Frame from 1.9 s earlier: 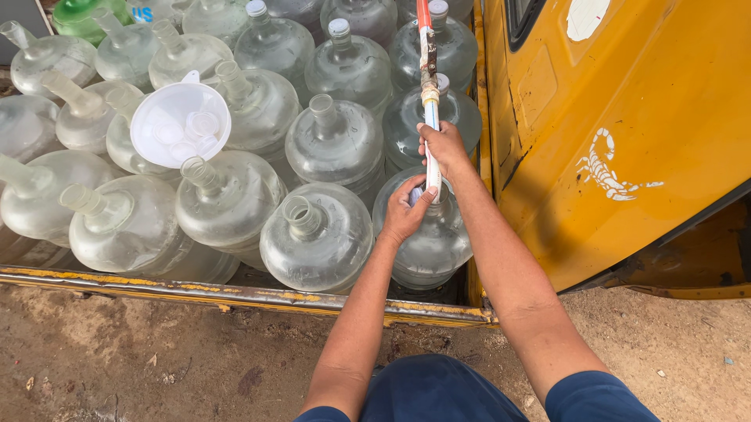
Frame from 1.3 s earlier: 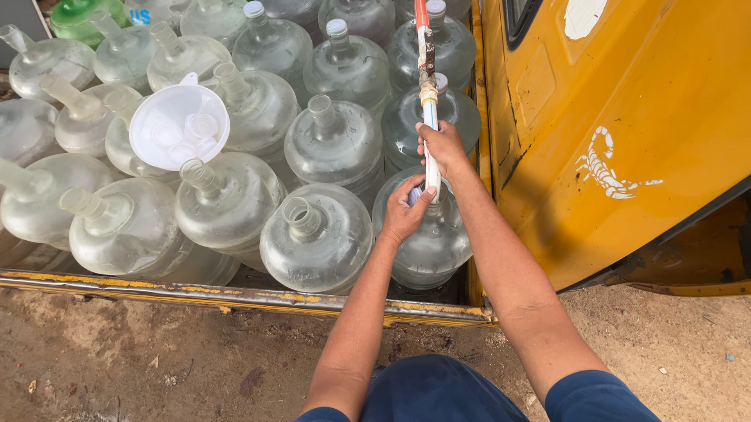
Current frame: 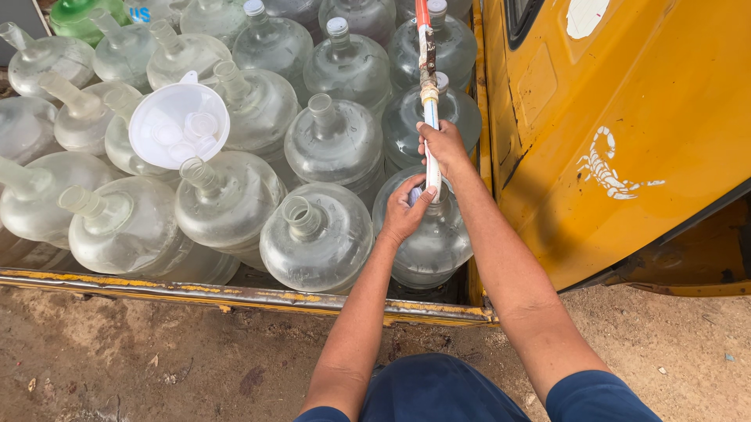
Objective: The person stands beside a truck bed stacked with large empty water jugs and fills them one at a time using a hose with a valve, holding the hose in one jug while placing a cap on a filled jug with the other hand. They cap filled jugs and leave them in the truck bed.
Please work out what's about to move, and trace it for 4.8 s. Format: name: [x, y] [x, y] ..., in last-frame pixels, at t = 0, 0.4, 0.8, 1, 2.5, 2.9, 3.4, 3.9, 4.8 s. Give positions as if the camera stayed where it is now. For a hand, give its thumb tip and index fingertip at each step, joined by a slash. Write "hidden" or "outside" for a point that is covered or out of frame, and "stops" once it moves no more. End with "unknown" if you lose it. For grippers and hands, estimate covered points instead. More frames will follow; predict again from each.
white and orange hose with valve: [428, 95] [428, 96] [427, 95] [427, 95] [431, 98] [444, 98] [444, 103] [432, 104] [433, 101]
small white jug cap: [415, 195] [414, 195] [414, 195] [414, 195] [417, 198] [426, 202] [431, 206] [417, 203] [417, 201]
left hand: [433, 191]/[429, 177] [432, 191]/[429, 178] [433, 191]/[429, 178] [432, 191]/[429, 178] [436, 194]/[433, 182] [444, 199]/[442, 183] [449, 202]/[447, 187] [434, 198]/[431, 184] [434, 195]/[432, 181]

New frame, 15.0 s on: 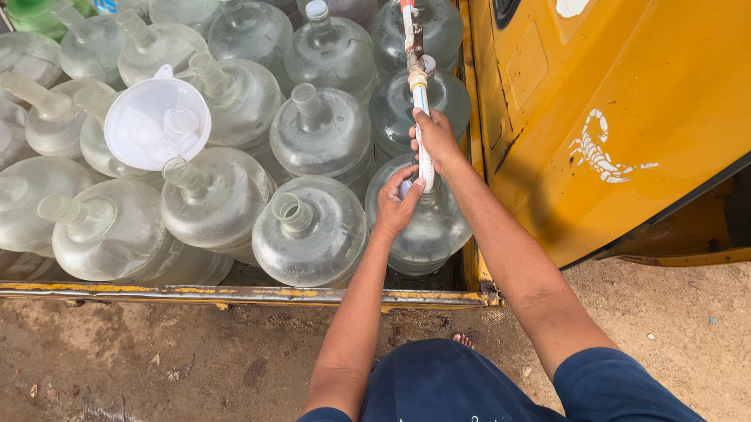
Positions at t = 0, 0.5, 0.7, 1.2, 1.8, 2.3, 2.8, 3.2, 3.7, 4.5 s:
right hand: [413, 103]/[411, 115] [414, 104]/[411, 115] [415, 104]/[412, 116] [414, 104]/[412, 116] [415, 104]/[412, 116] [414, 106]/[411, 116] [409, 118]/[410, 117] [401, 117]/[412, 122] [397, 120]/[413, 121] [403, 111]/[412, 119]

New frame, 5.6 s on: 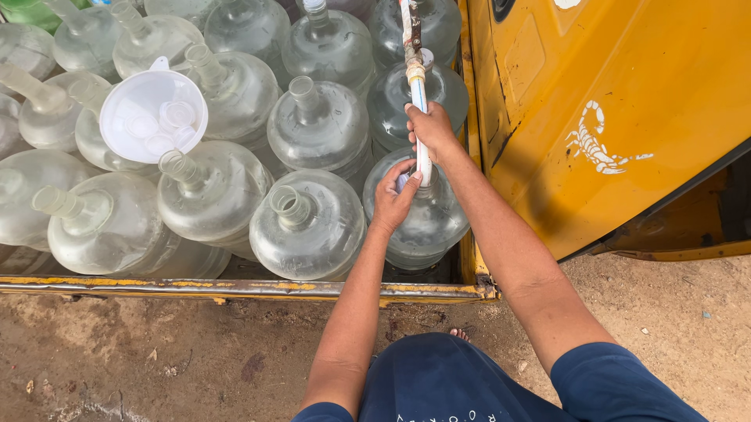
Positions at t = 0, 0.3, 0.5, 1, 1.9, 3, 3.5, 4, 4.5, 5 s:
white and orange hose with valve: [415, 74] [415, 74] [415, 74] [416, 75] [416, 76] [415, 72] [416, 72] [419, 72] [428, 73] [438, 63]
small white jug cap: [402, 182] [402, 182] [402, 182] [386, 189] [391, 184] [394, 175] [395, 175] [400, 182] [328, 235] [190, 273]
left hand: [418, 175]/[415, 162] [418, 175]/[415, 161] [419, 176]/[416, 161] [383, 164]/[388, 167] [395, 170]/[397, 171] [402, 169]/[401, 167] [404, 170]/[403, 169] [402, 172]/[405, 172] [326, 224]/[335, 218] [175, 260]/[182, 250]
right hand: [404, 103]/[408, 111] [404, 102]/[408, 110] [404, 103]/[408, 111] [403, 102]/[409, 112] [405, 102]/[408, 111] [401, 111]/[413, 110] [400, 114]/[416, 109] [404, 114]/[419, 109] [416, 118]/[431, 112] [428, 108]/[442, 99]

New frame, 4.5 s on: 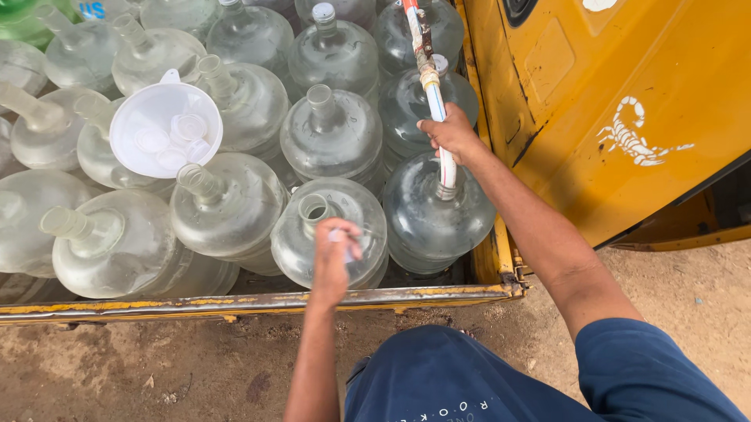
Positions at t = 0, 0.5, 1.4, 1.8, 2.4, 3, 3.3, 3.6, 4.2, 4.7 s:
white and orange hose with valve: [429, 81] [439, 71] [350, 111] [333, 118] [309, 129] [327, 118] [328, 120] [323, 123] [323, 121] [347, 114]
small white jug cap: [343, 244] [202, 291] [398, 218] [457, 188] [454, 191] [451, 194] [459, 190] [460, 189] stops
left hand: [340, 233]/[348, 227] [187, 278]/[193, 267] [416, 231]/[397, 203] [471, 202]/[459, 176] [452, 205]/[447, 187] [464, 208]/[447, 169] [473, 202]/[461, 176] [475, 203]/[457, 184] [458, 210]/[465, 195] [382, 190]/[368, 151]
right hand: [419, 125]/[433, 118] [431, 115]/[444, 106] [328, 150]/[343, 148] [304, 157]/[318, 151] [278, 176]/[296, 159] [298, 163]/[313, 153] [299, 167]/[313, 155] [294, 173]/[309, 158] [293, 171]/[307, 157] [325, 152]/[335, 149]

